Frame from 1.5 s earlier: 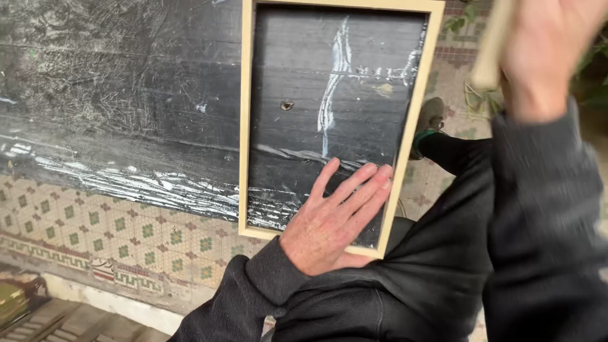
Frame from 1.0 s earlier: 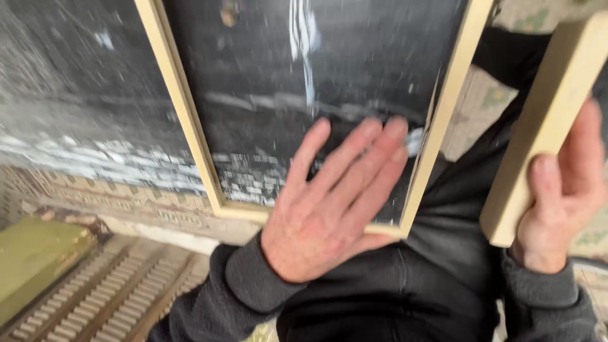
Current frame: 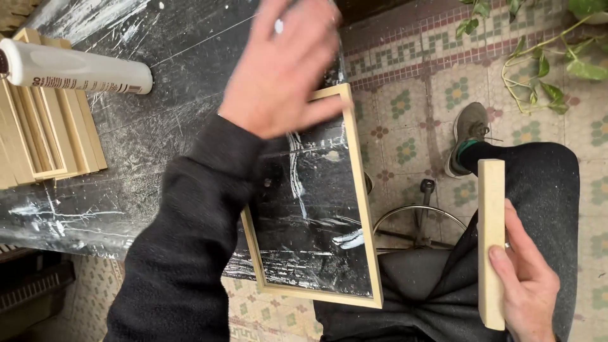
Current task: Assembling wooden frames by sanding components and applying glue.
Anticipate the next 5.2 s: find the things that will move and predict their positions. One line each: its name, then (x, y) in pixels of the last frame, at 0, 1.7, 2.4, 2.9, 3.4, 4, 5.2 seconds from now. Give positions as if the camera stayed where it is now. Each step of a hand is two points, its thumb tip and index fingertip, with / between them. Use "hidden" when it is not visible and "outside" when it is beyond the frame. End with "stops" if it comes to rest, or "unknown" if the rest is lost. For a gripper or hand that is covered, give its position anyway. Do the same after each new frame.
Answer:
light wooden frame: (304, 198) (304, 198) (304, 198) (324, 174) (326, 202) (316, 191) (311, 196)
wooden sanding block: (491, 243) (528, 212) (543, 203) (562, 234) (473, 271) (452, 245) (411, 174)
right hand: (492, 249)/(509, 211) (522, 225)/(542, 182) (537, 219)/(567, 178) (556, 250)/(579, 195) (490, 294)/(475, 216) (466, 263)/(448, 205) (408, 161)/(428, 116)

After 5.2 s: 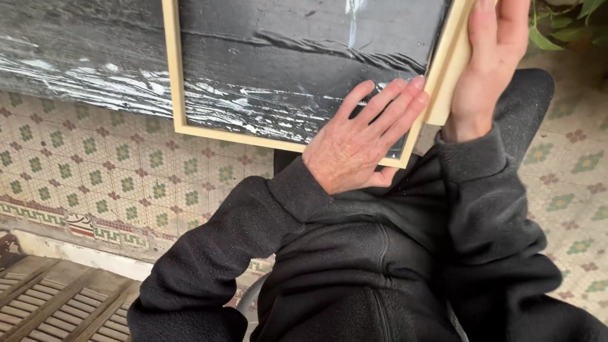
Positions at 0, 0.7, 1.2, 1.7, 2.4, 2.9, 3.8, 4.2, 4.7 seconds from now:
light wooden frame: (309, 66) (311, 53) (310, 57) (312, 50) (311, 60) (305, 66) (305, 64) (294, 56) (321, 48)
wooden sanding block: (454, 52) (448, 101) (461, 45) (472, 13) (449, 94) (457, 44) (451, 50) (428, 63) (403, 50)
left hand: (398, 167)/(421, 91) (407, 183)/(422, 89) (398, 172)/(423, 88) (397, 177)/(421, 89) (400, 189)/(416, 97) (396, 179)/(415, 98) (393, 169)/(416, 92) (394, 159)/(403, 84) (394, 160)/(396, 73)
right hand: (472, 26)/outside (438, 108)/(470, 58) (461, 64)/(501, 13) (471, 26)/outside (436, 108)/(475, 58) (464, 29)/outside (469, 10)/outside (436, 50)/(457, 10) (417, 22)/(409, 8)

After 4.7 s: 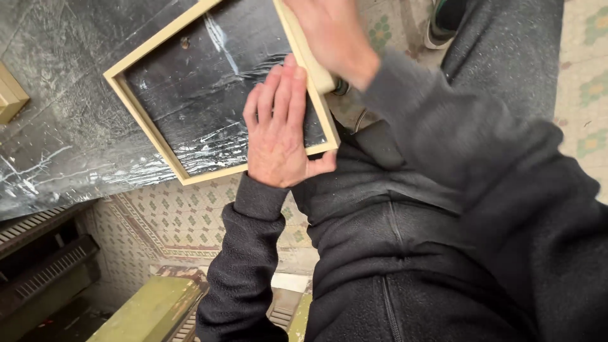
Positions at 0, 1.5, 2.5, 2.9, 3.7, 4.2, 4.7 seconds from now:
light wooden frame: (226, 90) (241, 114) (215, 114) (222, 116) (233, 118) stops
wooden sanding block: (304, 43) (315, 52) (349, 145) (345, 144) (340, 69) (349, 166) (347, 155)
left hand: (344, 146)/(296, 73) (348, 169)/(309, 84) (353, 185)/(299, 82) (355, 188)/(306, 87) (363, 187)/(313, 84) (365, 176)/(310, 87) (361, 175)/(308, 90)
right hand: (292, 18)/(291, 3) (316, 58)/outside (342, 147)/(362, 85) (340, 140)/(357, 81) (330, 77)/(348, 13) (348, 158)/(351, 110) (345, 149)/(342, 104)

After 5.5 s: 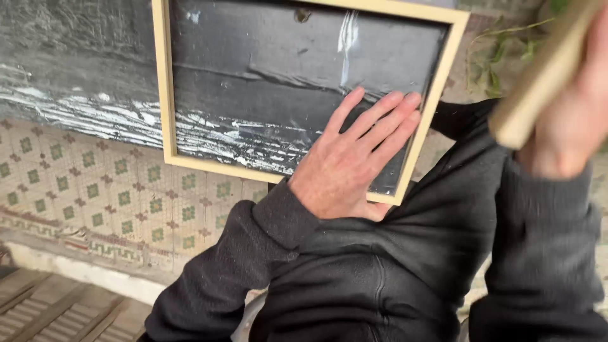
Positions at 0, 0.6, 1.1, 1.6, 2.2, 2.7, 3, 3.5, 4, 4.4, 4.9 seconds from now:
light wooden frame: (302, 87) (306, 66) (290, 83) (297, 96) (298, 101) (319, 58) (333, 67) (333, 67) (333, 67) (333, 67) (319, 82)
wooden sanding block: (543, 71) (424, 182) (411, 202) (426, 174) (472, 27) (475, 137) (478, 146) (499, 163) (514, 166) (538, 145) (534, 156)
left hand: (388, 219)/(411, 108) (400, 222)/(412, 103) (403, 226)/(412, 108) (389, 219)/(412, 117) (384, 220)/(406, 122) (383, 201)/(402, 109) (400, 179)/(426, 148) (439, 115)/(445, 26) (444, 44)/outside (450, 158)/(499, 90) (453, 197)/(440, 139)
right hand: (579, 46)/(560, 29) (423, 204)/(449, 167) (419, 190)/(453, 149) (420, 178)/(458, 139) (479, 34)/outside (471, 145)/(494, 113) (474, 157)/(494, 125) (489, 167)/(509, 133) (501, 168)/(525, 133) (528, 155)/(557, 116) (538, 163)/(573, 118)

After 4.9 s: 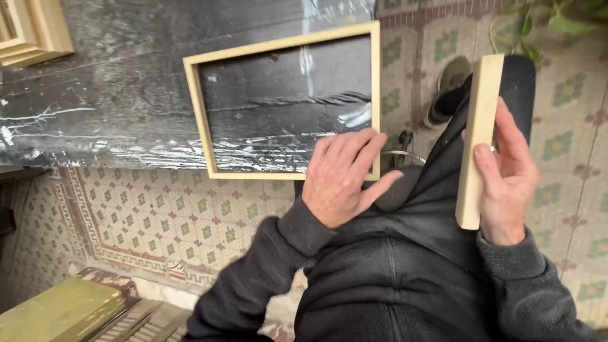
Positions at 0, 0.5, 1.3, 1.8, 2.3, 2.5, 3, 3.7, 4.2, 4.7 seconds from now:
light wooden frame: (287, 106) (268, 171) outside outside (1, 13) outside outside outside (12, 50) outside
wooden sanding block: (480, 141) (491, 111) (239, 31) outside stops
short stack of wooden frames: (33, 30) (33, 30) (33, 30) (33, 30) (46, 21) outside (66, 12) (41, 16) (67, 18) (29, 6)
left hand: (402, 179)/(379, 134) (356, 190)/(341, 170) (7, 175)/outside outside (13, 43)/(55, 52) outside/(17, 46) (54, 73)/(43, 62) (57, 65)/(67, 60) (71, 74)/(79, 67) (75, 72)/(84, 63)
right hand: (478, 145)/(501, 104) (476, 109)/(475, 73) outside (9, 40)/(24, 4) (24, 16)/(65, 6) (7, 10)/outside (96, 34)/(83, 3) (42, 16)/outside (115, 35)/(122, 22) (69, 11)/outside

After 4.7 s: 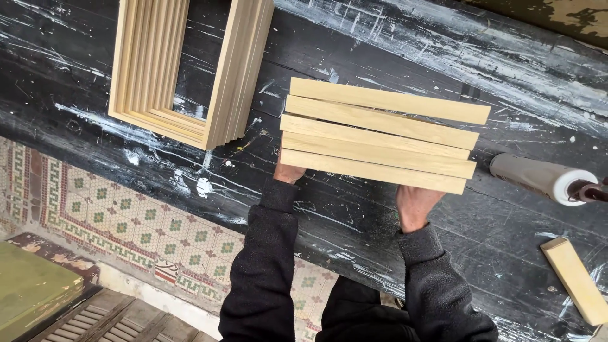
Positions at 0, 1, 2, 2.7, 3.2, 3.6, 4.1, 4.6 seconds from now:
light wooden frame: (372, 173) (378, 175) (374, 82) (344, 109) stops
wooden sanding block: (576, 281) (576, 281) (576, 281) (576, 281) (576, 281) (576, 281) (566, 251) (596, 278)
short stack of wooden frames: (382, 131) (391, 136) (373, 82) (342, 110) stops
light wooden frame: (173, 52) (173, 52) (173, 52) (173, 52) (105, 37) (213, 272) (376, 304) (362, 341)
left hand: (317, 149)/(302, 121) (328, 141)/(322, 128) (308, 119)/(299, 91) (281, 90)/(247, 67) (171, 65)/(153, 46) (300, 292)/(296, 283) outside outside
right hand: (411, 159)/(420, 153) (410, 169)/(409, 168) (394, 152)/(400, 126) (402, 168)/(401, 155) (459, 241)/(425, 234) (458, 271)/(451, 253) (562, 277)/(582, 261) (555, 233)/(470, 208)

